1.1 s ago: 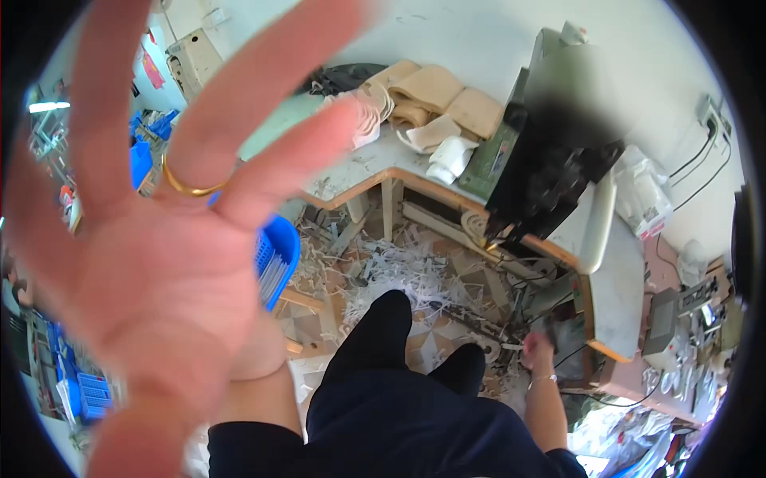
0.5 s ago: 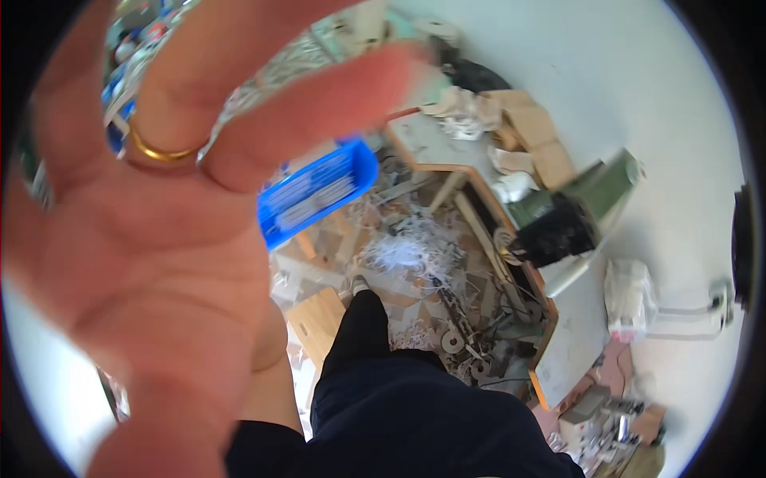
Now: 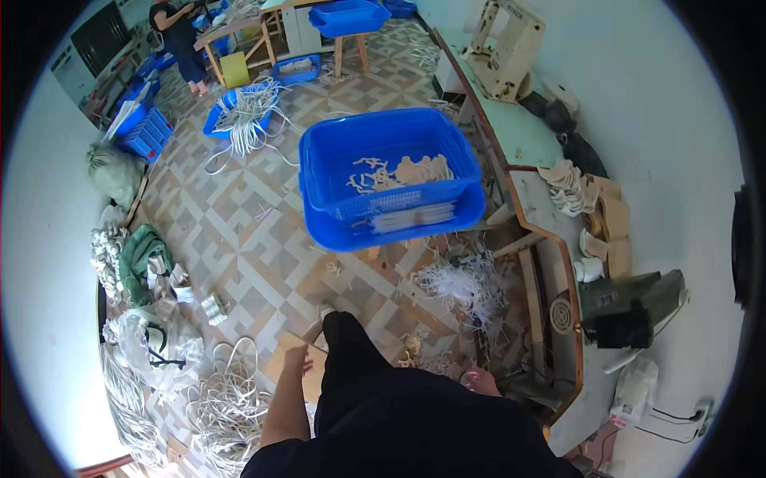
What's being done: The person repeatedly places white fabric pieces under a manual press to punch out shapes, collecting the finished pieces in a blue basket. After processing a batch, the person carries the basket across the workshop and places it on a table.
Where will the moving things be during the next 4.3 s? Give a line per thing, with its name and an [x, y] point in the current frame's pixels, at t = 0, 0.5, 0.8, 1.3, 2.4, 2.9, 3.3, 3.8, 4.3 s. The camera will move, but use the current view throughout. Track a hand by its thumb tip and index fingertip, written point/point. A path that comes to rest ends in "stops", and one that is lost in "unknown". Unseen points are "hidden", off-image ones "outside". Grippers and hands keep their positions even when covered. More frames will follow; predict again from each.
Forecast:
left hand: [307, 343]/[305, 348] [249, 239]/[247, 234] [259, 193]/[263, 187] [195, 198]/[194, 202] [325, 78]/[319, 82] [412, 24]/[411, 28] [397, 12]/[394, 16] outside/[390, 0] outside
right hand: [467, 376]/[465, 376] [382, 265]/[384, 270] [338, 221]/[342, 227] [323, 151]/[327, 158] [415, 53]/[418, 57] [449, 40]/[451, 44] [443, 11]/[444, 15] [445, 21]/[447, 23] outside

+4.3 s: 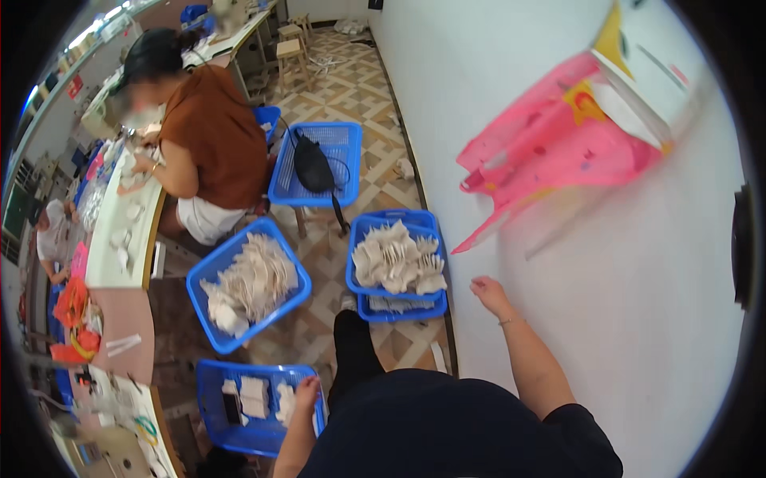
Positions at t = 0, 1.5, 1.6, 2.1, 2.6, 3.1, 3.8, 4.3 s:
left hand: [321, 379]/[320, 378] [361, 185]/[356, 195] [363, 186]/[358, 194] [353, 174]/[348, 181] [348, 143]/[345, 154] [313, 109]/[309, 117] [235, 47]/[232, 48] [229, 53]/[225, 54]
right hand: [472, 286]/[474, 281] [433, 106]/[440, 108] [433, 109]/[440, 110] [429, 112]/[436, 113] [427, 81]/[430, 81] [408, 77]/[411, 78] [289, 27]/[290, 27] [229, 45]/[227, 42]

